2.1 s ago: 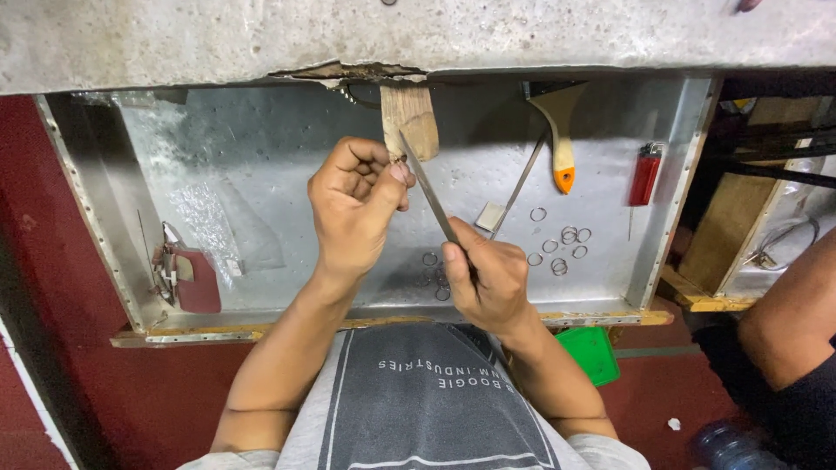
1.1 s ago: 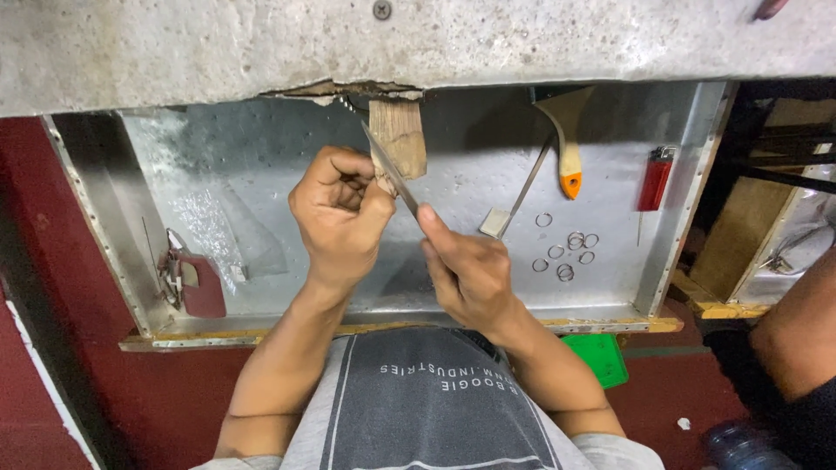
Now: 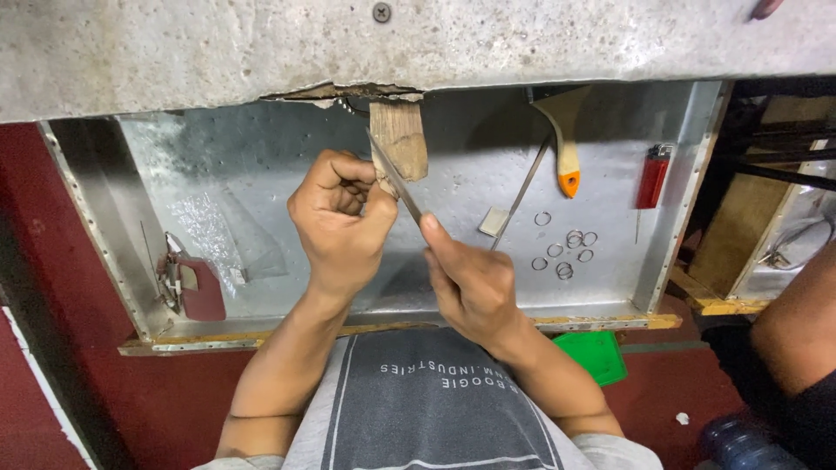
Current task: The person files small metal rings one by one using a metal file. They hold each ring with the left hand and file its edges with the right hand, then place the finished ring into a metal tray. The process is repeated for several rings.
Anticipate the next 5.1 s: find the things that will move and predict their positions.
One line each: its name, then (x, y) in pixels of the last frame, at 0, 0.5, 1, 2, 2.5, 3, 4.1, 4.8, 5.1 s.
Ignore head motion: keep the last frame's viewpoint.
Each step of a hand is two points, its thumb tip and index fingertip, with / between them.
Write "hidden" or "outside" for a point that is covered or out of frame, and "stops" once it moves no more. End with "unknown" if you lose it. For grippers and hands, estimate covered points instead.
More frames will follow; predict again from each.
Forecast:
metal hand file: (400, 187) (397, 188) (390, 174) (443, 181) (483, 260) (510, 213) (450, 212) (449, 211) (456, 210)
small metal ring: (388, 187) (387, 187) (386, 187) (418, 256) (438, 300) (438, 300) (424, 169) stops
left hand: (380, 182)/(377, 180) (381, 182)/(378, 180) (382, 184)/(377, 181) (427, 251)/(427, 254) (435, 301)/(429, 297) (438, 311)/(438, 305) (419, 171)/(426, 151) (404, 159)/(421, 152) (396, 151)/(414, 155)
right hand: (435, 253)/(427, 217) (431, 252)/(421, 217) (429, 245)/(419, 211) (432, 259)/(465, 193) (449, 296)/(451, 287) (475, 297)/(463, 273) (472, 271)/(479, 242) (467, 265)/(475, 238) (467, 265)/(478, 233)

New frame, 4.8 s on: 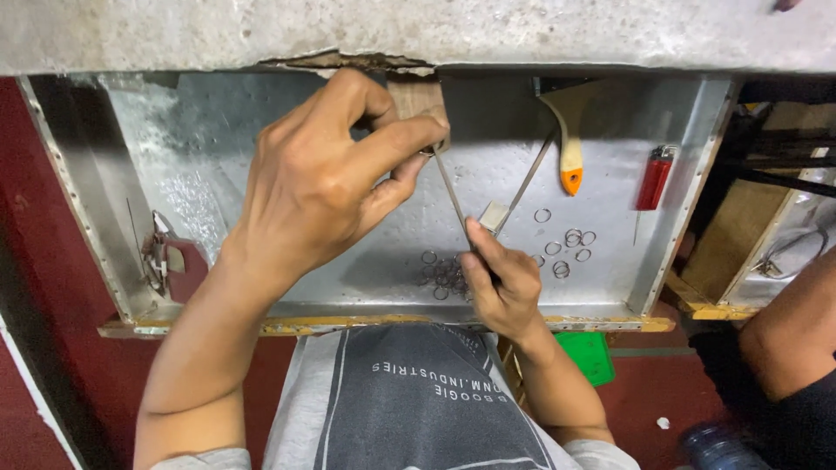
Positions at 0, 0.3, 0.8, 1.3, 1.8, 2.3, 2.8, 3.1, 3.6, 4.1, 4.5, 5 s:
metal hand file: (452, 198) (459, 199) (455, 201) (457, 197) (453, 197) (455, 194) (455, 194) (454, 195) (451, 194) (449, 197) (497, 245) (502, 243)
small metal ring: (430, 149) (429, 148) (428, 147) (427, 146) (428, 146) (430, 145) (431, 143) (430, 145) (430, 144) (430, 146) (430, 149) (409, 241)
left hand: (414, 136)/(432, 127) (406, 127)/(425, 131) (434, 132)/(437, 135) (426, 147)/(431, 124) (429, 143)/(433, 126) (427, 142)/(434, 128) (425, 142)/(433, 122) (425, 145)/(433, 126) (421, 147)/(433, 122) (425, 149)/(431, 124) (431, 149)/(435, 130) (427, 249)/(409, 222)
right hand: (468, 255)/(477, 227) (467, 255)/(480, 223) (468, 258)/(479, 226) (471, 258)/(479, 227) (470, 258)/(479, 228) (472, 258)/(480, 228) (470, 256)/(482, 227) (472, 259)/(482, 230) (470, 258)/(483, 228) (462, 257)/(474, 228) (496, 263)/(512, 238) (542, 444)/(514, 361)

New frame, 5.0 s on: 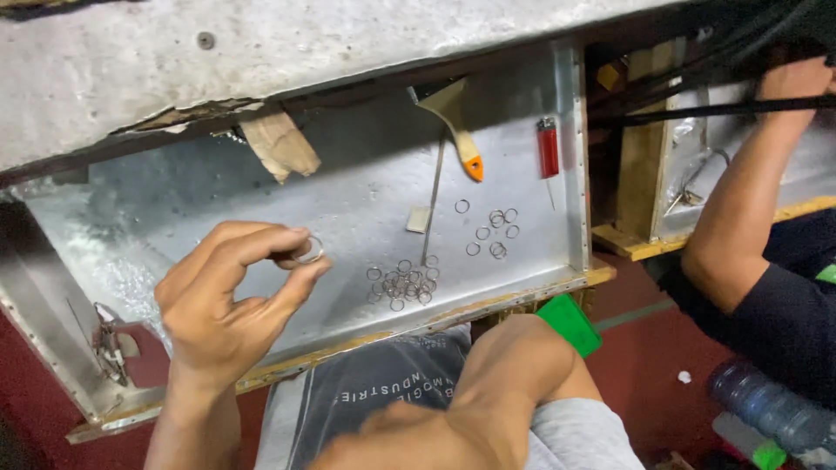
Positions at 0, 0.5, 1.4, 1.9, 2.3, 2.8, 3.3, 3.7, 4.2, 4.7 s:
metal hand file: (415, 238) (402, 229) (362, 201) (352, 208) (355, 208) (332, 210) (342, 217) (324, 206) (331, 211) (287, 179)
small metal ring: (307, 249) (356, 304) (317, 194) (317, 195) (323, 196) (297, 195) (297, 195) (297, 200) stops
left hand: (327, 254)/(300, 233) (359, 321)/(351, 308) (320, 200)/(315, 193) (319, 191)/(313, 185) (329, 200)/(321, 192) (303, 194)/(296, 189) (296, 193)/(290, 187) (289, 194)/(285, 193) stops
right hand: (444, 386)/(426, 330) (377, 296)/(376, 272) (397, 257)/(397, 223) (392, 258)/(379, 232) (395, 256)/(381, 232) (378, 256)/(361, 236) (386, 256)/(369, 238) (376, 239)/(349, 228) (381, 243)/(349, 232) (356, 230)/(321, 218)

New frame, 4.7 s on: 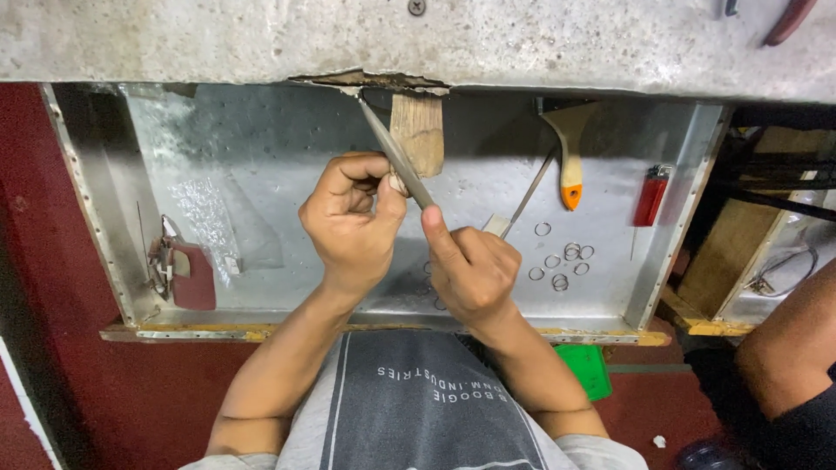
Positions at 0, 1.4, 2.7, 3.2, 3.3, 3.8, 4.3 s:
metal hand file: (398, 157) (405, 164) (447, 176) (437, 188) (436, 194) (422, 216) (466, 218)
small metal ring: (396, 181) (396, 182) (309, 176) stops
small metal ring: hidden hidden (358, 202) (365, 210) (366, 212) (377, 226) (442, 283)
left hand: (389, 173)/(385, 168) (394, 172)/(390, 166) (299, 172)/(301, 173) (355, 209)/(353, 205) (362, 214)/(362, 208) (374, 221)/(375, 215) (435, 297)/(432, 283)
right hand: (450, 228)/(423, 208) (453, 232)/(428, 212) (469, 243)/(469, 221) (462, 252)/(463, 229) (461, 255)/(462, 234) (433, 258)/(443, 235) (454, 278)/(448, 269)

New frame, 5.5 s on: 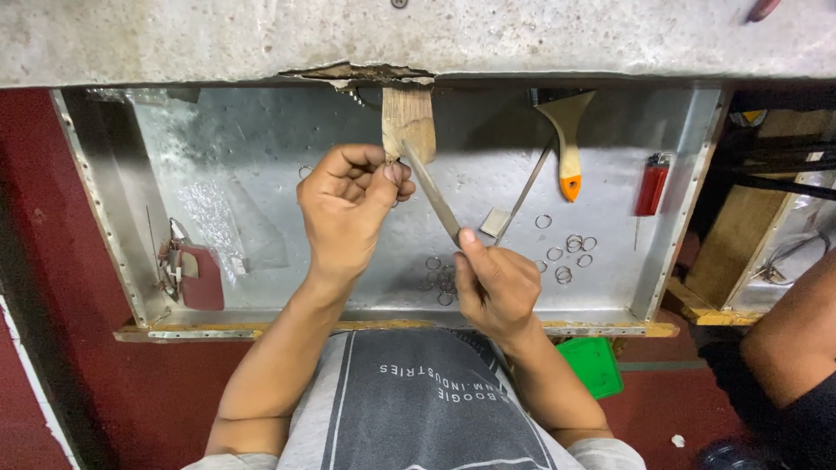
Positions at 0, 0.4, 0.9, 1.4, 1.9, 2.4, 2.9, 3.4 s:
metal hand file: (432, 195) (425, 199) (399, 165) (428, 199) (428, 204) (425, 205) (397, 159) (406, 173)
right hand: (464, 254)/(464, 231) (462, 253)/(450, 237) (459, 229)/(430, 212) (466, 251)/(448, 236) (464, 255)/(451, 239) (464, 254)/(449, 240) (453, 230)/(428, 213) (461, 230)/(431, 214)

